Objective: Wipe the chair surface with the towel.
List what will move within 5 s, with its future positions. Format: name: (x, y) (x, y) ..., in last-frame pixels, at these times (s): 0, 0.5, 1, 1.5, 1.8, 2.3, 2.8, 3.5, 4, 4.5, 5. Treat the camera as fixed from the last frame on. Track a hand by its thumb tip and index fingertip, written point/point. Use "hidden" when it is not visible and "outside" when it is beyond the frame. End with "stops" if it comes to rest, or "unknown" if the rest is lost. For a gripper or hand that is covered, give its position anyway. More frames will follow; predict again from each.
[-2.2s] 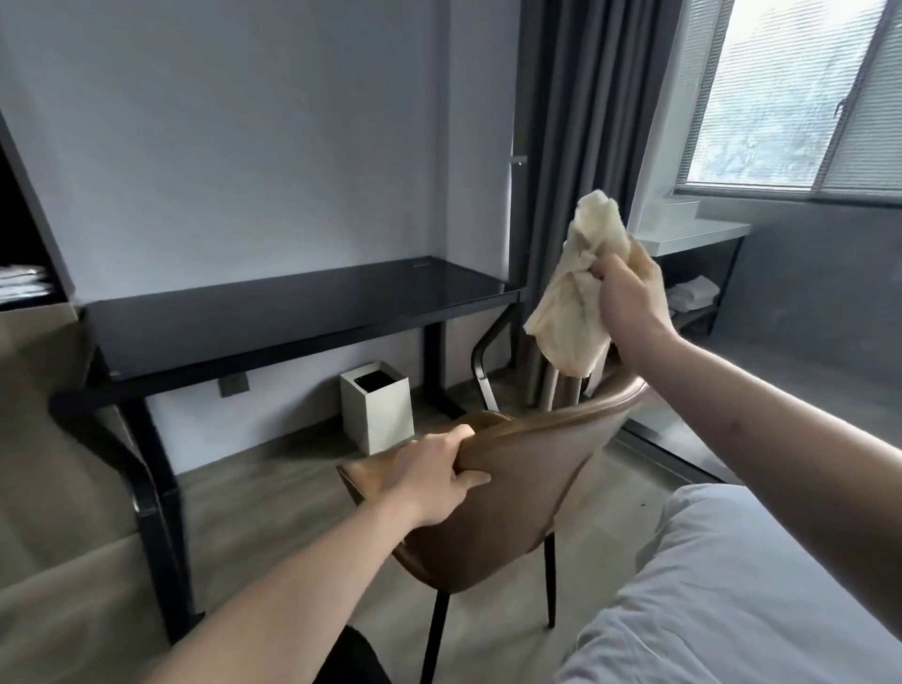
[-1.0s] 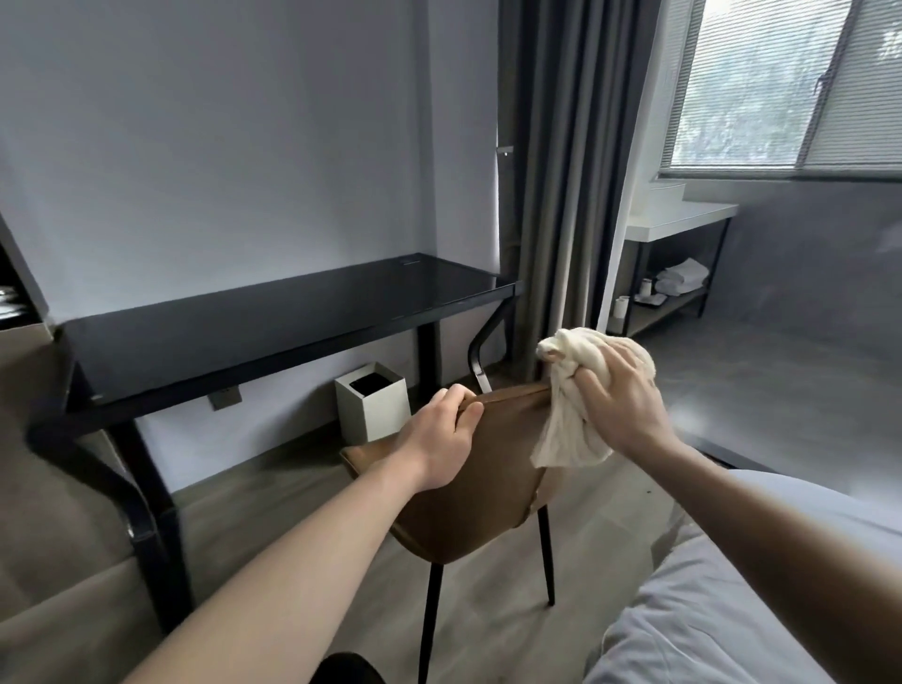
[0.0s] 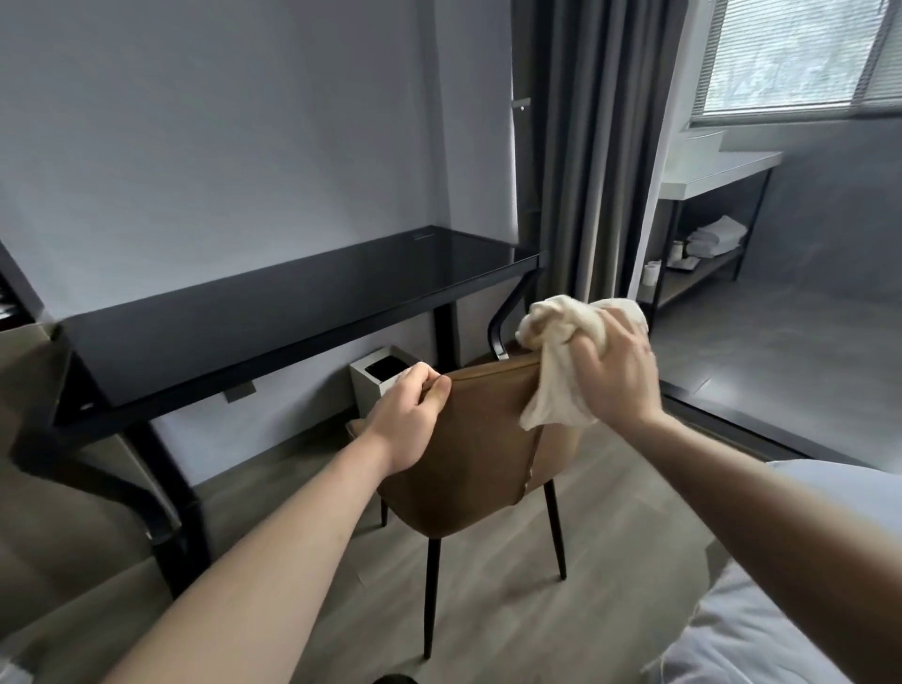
cream towel: (568, 353) (569, 358) (518, 370) (570, 346) (504, 383) (570, 343) (540, 360) (594, 357) (569, 371) (544, 384) (612, 349)
left hand: (445, 375)/(442, 402) (444, 373)/(444, 399) (432, 364)/(449, 395) (427, 372)/(443, 373) (425, 373)/(445, 397) (423, 369)/(448, 384) (422, 370)/(439, 369) (429, 369)/(448, 376) (429, 367)/(449, 374) (430, 369)/(443, 369) (430, 368)/(451, 379)
right hand: (580, 338)/(572, 326) (562, 354)/(567, 307) (507, 365)/(503, 347) (586, 314)/(572, 312) (475, 404)/(476, 363) (587, 304)/(577, 322) (551, 342)/(599, 320) (634, 310)/(610, 319) unknown

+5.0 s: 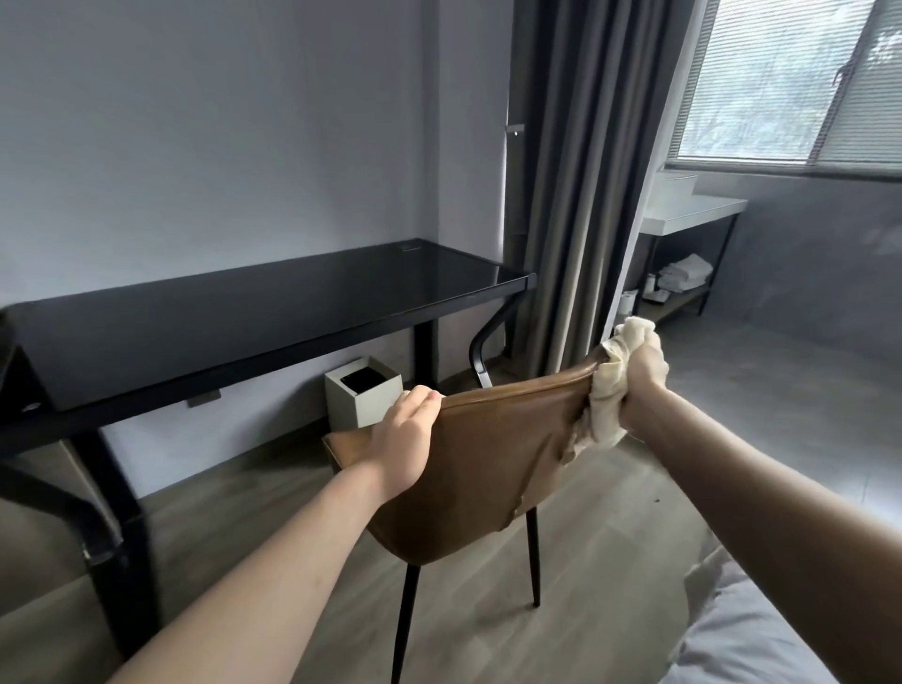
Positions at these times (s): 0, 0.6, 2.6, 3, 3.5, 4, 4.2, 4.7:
cream towel: (615, 378) (573, 400) (479, 448) (593, 407) (525, 444) (571, 434) (605, 402) (578, 423)
right hand: (629, 324)/(610, 343) (587, 360)/(581, 348) (522, 415)/(508, 417) (625, 352)/(599, 355) (572, 396)/(552, 399) (616, 389)/(607, 375) (625, 342)/(604, 353) unknown

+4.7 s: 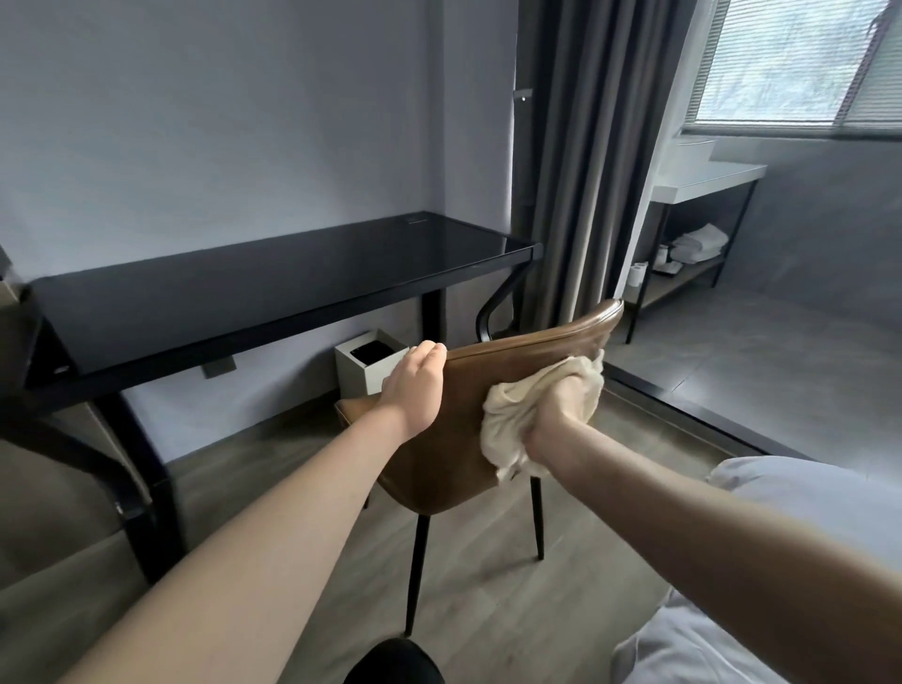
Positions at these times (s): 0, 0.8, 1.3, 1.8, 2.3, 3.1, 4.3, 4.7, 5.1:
cream towel: (575, 383) (531, 416) (499, 436) (525, 437) (559, 414) (580, 373) (540, 388) (521, 398) (559, 411)
left hand: (432, 348)/(441, 351) (405, 351)/(421, 382) (404, 353)/(416, 384) (405, 353)/(422, 382) (404, 350)/(424, 378) (404, 357)/(424, 380) (405, 343)/(420, 370) (409, 344)/(419, 358) (405, 350)/(424, 377)

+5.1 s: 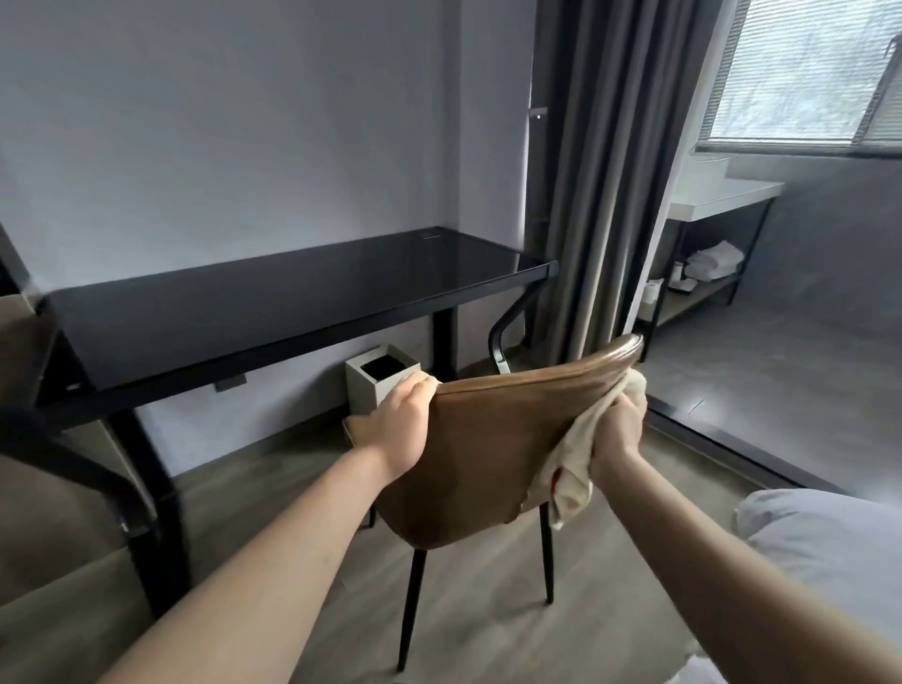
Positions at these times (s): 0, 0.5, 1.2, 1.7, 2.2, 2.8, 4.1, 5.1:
cream towel: (584, 440) (468, 478) (536, 468) (521, 477) (584, 462) (477, 491) (504, 499) (433, 519)
left hand: (426, 376)/(445, 404) (433, 372)/(434, 385) (424, 376)/(435, 391) (429, 373)/(438, 385) (432, 377)/(452, 401) (505, 353)/(498, 383) (522, 351)/(492, 409) (521, 354)/(473, 403)
right hand: (607, 390)/(613, 375) (516, 433)/(528, 436) (567, 428)/(583, 423) (554, 430)/(537, 424) (607, 406)/(591, 407) (525, 443)/(517, 448) (531, 449)/(532, 445) (474, 475)/(469, 471)

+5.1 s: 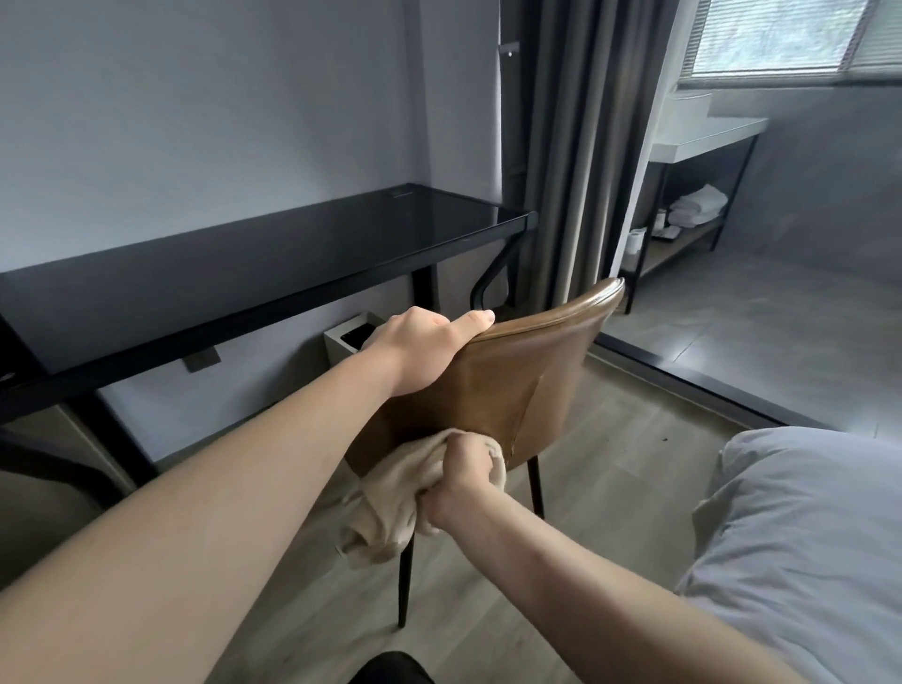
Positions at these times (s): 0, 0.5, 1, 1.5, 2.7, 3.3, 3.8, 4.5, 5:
cream towel: (411, 487) (547, 444) (493, 483) (437, 507) (390, 508) (551, 454) (426, 520) (531, 474) (472, 497)
left hand: (490, 306)/(441, 363) (488, 306)/(435, 355) (488, 307)/(435, 358) (487, 306)/(444, 364) (491, 305)/(474, 364) (488, 306)/(433, 349) stops
right hand: (452, 439)/(447, 435) (569, 399)/(562, 395) (535, 425)/(512, 430) (465, 464)/(482, 457) (424, 464)/(480, 460) (567, 402)/(560, 394) (455, 474)/(463, 478) (543, 444)/(545, 434) (491, 489)/(504, 460)

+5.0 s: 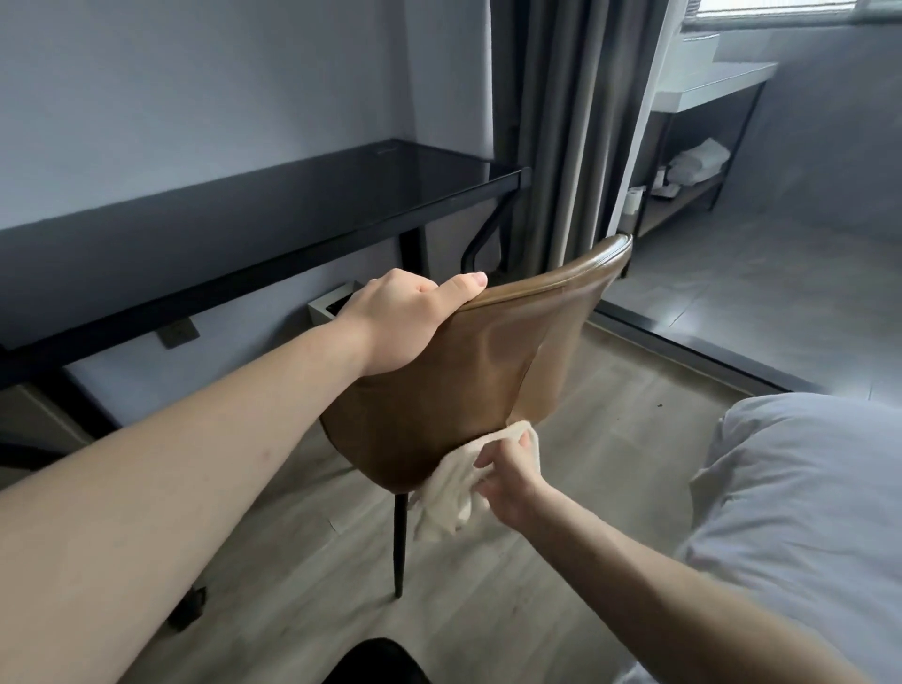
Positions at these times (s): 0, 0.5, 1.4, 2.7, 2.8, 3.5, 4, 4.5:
cream towel: (465, 477) (606, 327) (587, 326) (551, 314) (511, 342) (606, 297) (551, 337) (593, 327)
left hand: (480, 271)/(414, 324) (480, 272)/(428, 344) (368, 290)/(390, 348) (456, 259)/(466, 313) (451, 260)/(461, 309) (444, 270)/(458, 319) (443, 268)/(452, 321) (442, 263)/(459, 312)
right hand: (485, 468)/(499, 437) (615, 346)/(655, 248) (551, 249)/(536, 240) (557, 302)/(557, 255) (510, 328)/(508, 274) (620, 256)/(642, 223) (538, 320)/(617, 252) (610, 279)/(629, 267)

